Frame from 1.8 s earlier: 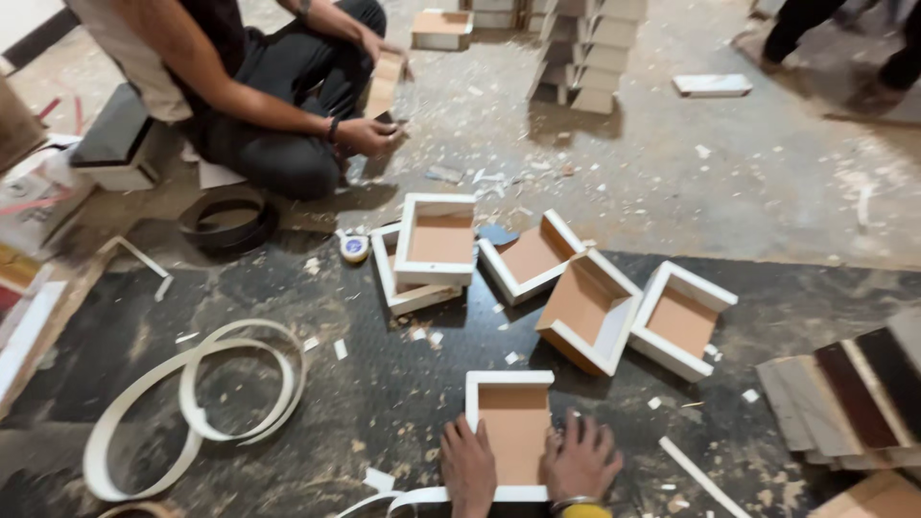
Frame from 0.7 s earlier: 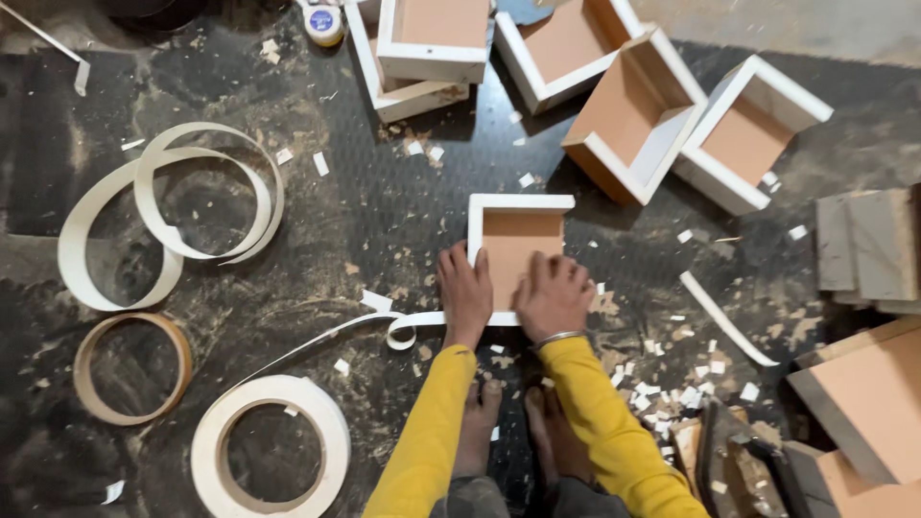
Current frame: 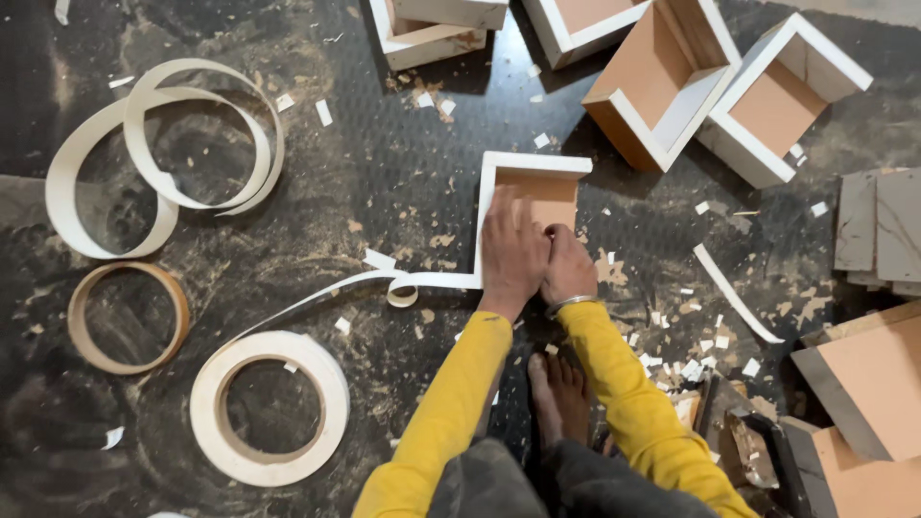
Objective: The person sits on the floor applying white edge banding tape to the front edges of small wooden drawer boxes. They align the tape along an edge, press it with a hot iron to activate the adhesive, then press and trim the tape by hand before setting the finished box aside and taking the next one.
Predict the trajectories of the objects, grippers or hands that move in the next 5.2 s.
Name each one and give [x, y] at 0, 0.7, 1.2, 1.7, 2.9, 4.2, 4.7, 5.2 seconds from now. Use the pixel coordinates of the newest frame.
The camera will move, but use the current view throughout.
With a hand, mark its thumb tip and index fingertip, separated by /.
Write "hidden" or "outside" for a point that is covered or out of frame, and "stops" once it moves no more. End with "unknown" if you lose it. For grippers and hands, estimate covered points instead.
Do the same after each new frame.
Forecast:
wooden drawer box with white edges: [532, 216] [542, 218] [541, 219] [536, 214] [533, 215] [515, 225] [503, 256] [499, 242]
old clothes iron with black handle: [748, 443] [748, 443] [748, 443] [748, 443] [748, 443] [748, 443] [702, 378] [594, 213]
roll of white edge banding tape: [269, 409] [287, 400] [282, 401] [272, 399] stops
left hand: [554, 227]/[548, 192] [476, 266]/[469, 259] [482, 281]/[482, 278] [477, 275]/[474, 269] [485, 228]/[467, 207] [494, 247]/[493, 221] [518, 320]/[527, 295] [535, 301]/[525, 279]
right hand: [540, 251]/[547, 233] [545, 237]/[557, 229] [493, 283]/[514, 277] [485, 279]/[505, 271] [545, 244]/[557, 226] [721, 397]/[763, 377] [720, 361]/[726, 358] [586, 182]/[613, 181]

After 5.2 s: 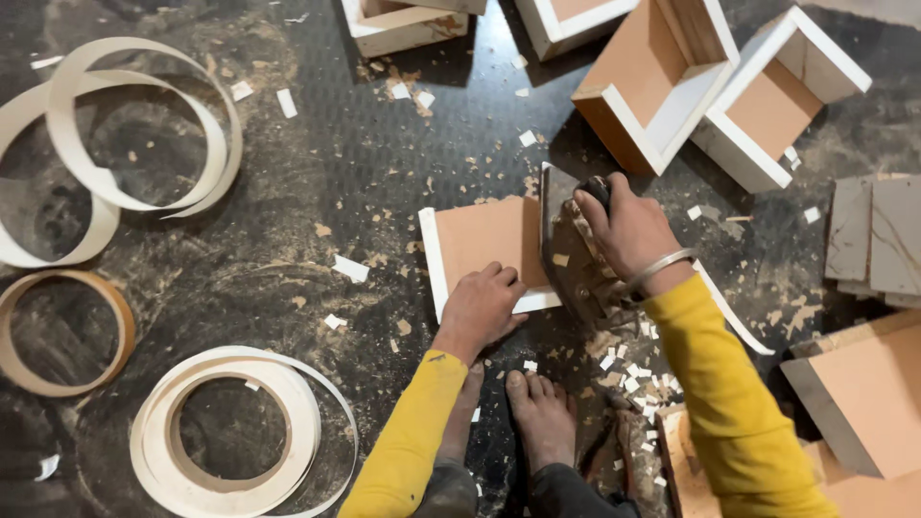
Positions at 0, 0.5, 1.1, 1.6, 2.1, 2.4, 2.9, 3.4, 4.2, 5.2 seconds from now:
wooden drawer box with white edges: [486, 256] [495, 250] [484, 251] [485, 247] [469, 249] [490, 250] [494, 260] [524, 213] [525, 237] [511, 216]
old clothes iron with black handle: [583, 245] [597, 308] [563, 238] [574, 273] [571, 305] [645, 427] [721, 484] [735, 474] stops
left hand: [523, 320]/[514, 296] [524, 319]/[513, 296] [522, 316]/[511, 294] [520, 315]/[510, 289] [507, 320]/[501, 297] [495, 326]/[490, 298] [409, 233]/[449, 204] [479, 212]/[447, 185] [490, 211]/[468, 199] [485, 199]/[459, 206]
right hand: [578, 198]/[607, 195] [599, 274]/[626, 270] [558, 191]/[594, 187] [570, 223]/[598, 226] [542, 273]/[570, 266] [630, 400]/[660, 381] [722, 477]/[747, 469] [505, 243]/[514, 219] [573, 245]/[575, 226] [515, 248]/[528, 218]

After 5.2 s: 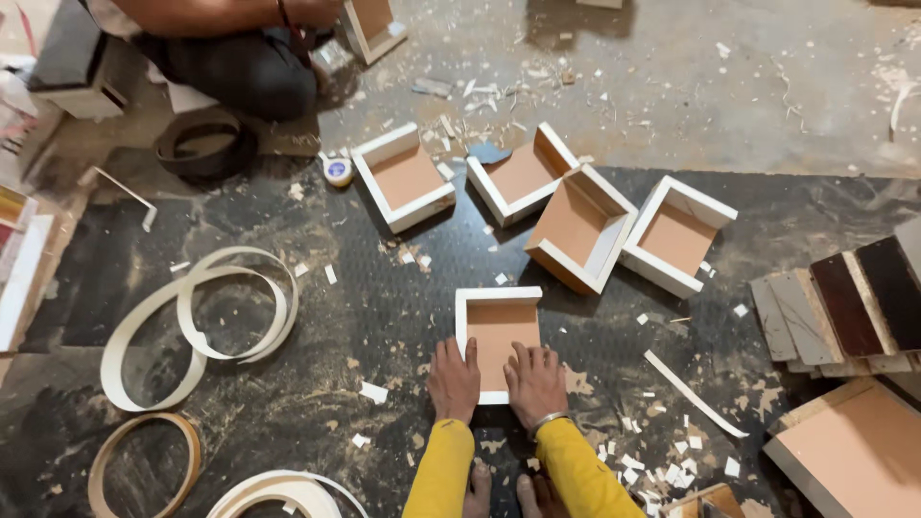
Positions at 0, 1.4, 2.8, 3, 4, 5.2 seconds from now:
wooden drawer box with white edges: [499, 342] [507, 346] [494, 337] [497, 333] [489, 336] [490, 371]
left hand: [475, 330]/[457, 339] [463, 334]/[458, 343] [426, 405]/[418, 382] [455, 407]/[450, 384] [445, 361]/[427, 341] [442, 400]/[435, 397]
right hand: [509, 369]/[516, 343] [562, 394]/[566, 396] [512, 413]/[522, 380] [521, 405]/[525, 373] [552, 379]/[556, 362] [547, 385]/[547, 369]

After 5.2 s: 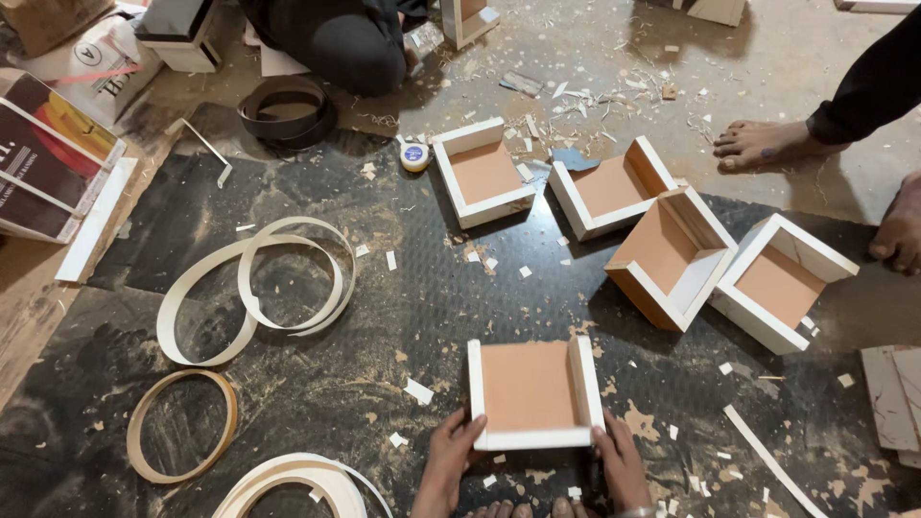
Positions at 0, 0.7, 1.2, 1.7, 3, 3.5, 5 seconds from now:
wooden drawer box with white edges: [534, 391] [533, 148] [561, 134] [561, 134] [561, 134] [561, 134] hidden
wooden drawer box with raw chipboard edges: outside outside outside outside outside [580, 385] [551, 390]
roll of white edge banding tape: [295, 492] [295, 492] [295, 492] outside hidden [334, 493] [296, 491]
left hand: [485, 414]/[474, 409] [531, 169]/[517, 171] [489, 398]/[484, 383] [377, 442]/[358, 425] [473, 475]/[477, 459] [462, 416]/[453, 393] outside
right hand: [598, 420]/[598, 402] [610, 416]/[600, 402] [609, 429]/[600, 416] outside/[560, 510] outside [508, 444]/[495, 418] [573, 475]/[575, 428]

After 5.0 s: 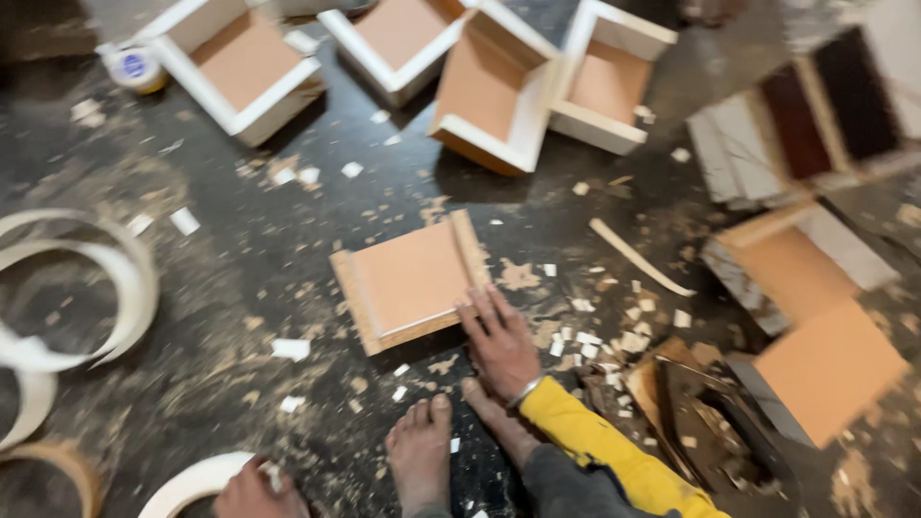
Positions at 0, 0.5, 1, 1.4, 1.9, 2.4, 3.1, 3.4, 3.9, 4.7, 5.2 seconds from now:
wooden drawer box with raw chipboard edges: [412, 282] [423, 276] [428, 267] [414, 278] [414, 278] [414, 278] [415, 274] [416, 275] [420, 282] [435, 275] [426, 273]
roll of white edge banding tape: [209, 492] outside outside outside outside outside outside outside outside outside outside
short offcut strip of white tape: [639, 259] [639, 259] [639, 259] [639, 259] [639, 259] [639, 259] [639, 259] [639, 259] [659, 287] [632, 259] [632, 259]
left hand: [441, 417]/[438, 401] [306, 507]/[265, 493] [430, 427]/[427, 402] [440, 412]/[438, 394] [369, 300]/[370, 294] [373, 355]/[370, 361] [460, 320]/[455, 313] [459, 321]/[454, 315] [317, 289]/[305, 282] [366, 275]/[358, 255] [462, 325]/[466, 305]
right hand: [475, 341]/[460, 301] [477, 333]/[467, 293] [477, 333]/[468, 290] [460, 325]/[469, 268] [490, 291]/[498, 274] [489, 313]/[478, 288] [491, 307]/[492, 281] [503, 310]/[501, 281] [639, 196]/[619, 175] [534, 232]/[521, 202] [504, 322]/[507, 278]

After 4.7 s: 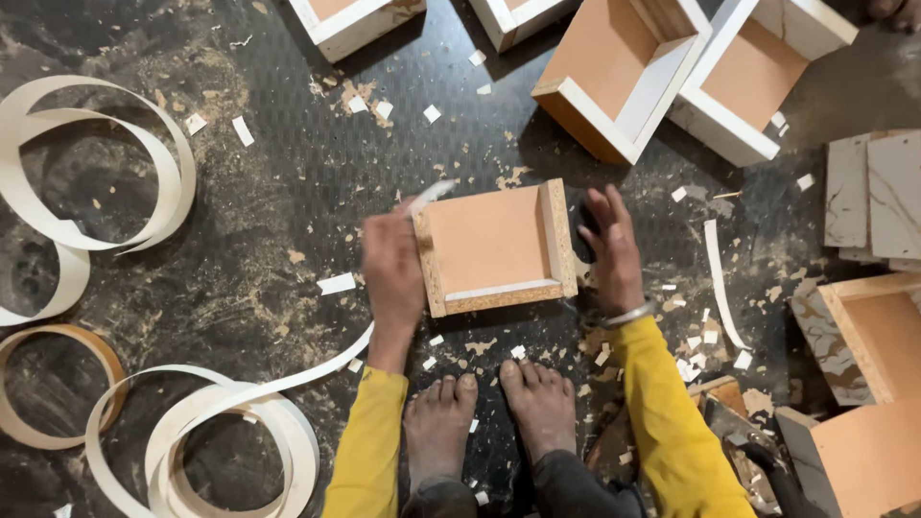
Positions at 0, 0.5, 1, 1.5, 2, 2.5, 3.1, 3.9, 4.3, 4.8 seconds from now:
wooden drawer box with raw chipboard edges: [494, 248] [482, 241] [478, 241] [471, 243] [465, 242] [467, 244] [472, 248] [468, 220] [452, 205] [453, 209]
left hand: [423, 231]/[419, 208] [511, 308]/[520, 288] [514, 311]/[521, 292] [510, 309]/[526, 281] [508, 310]/[516, 283] [511, 309]/[512, 288] [507, 311]/[513, 290] [500, 283]/[510, 264] [486, 268]/[483, 251] [470, 271]/[474, 255]
right hand: [617, 228]/[607, 189] [552, 312]/[568, 268] [548, 311]/[554, 290] [552, 300]/[558, 281] [543, 306]/[535, 281] [538, 306]/[534, 282] [539, 304]/[535, 281] [536, 286]/[533, 259] [517, 268]/[516, 243] [586, 325]/[603, 273]

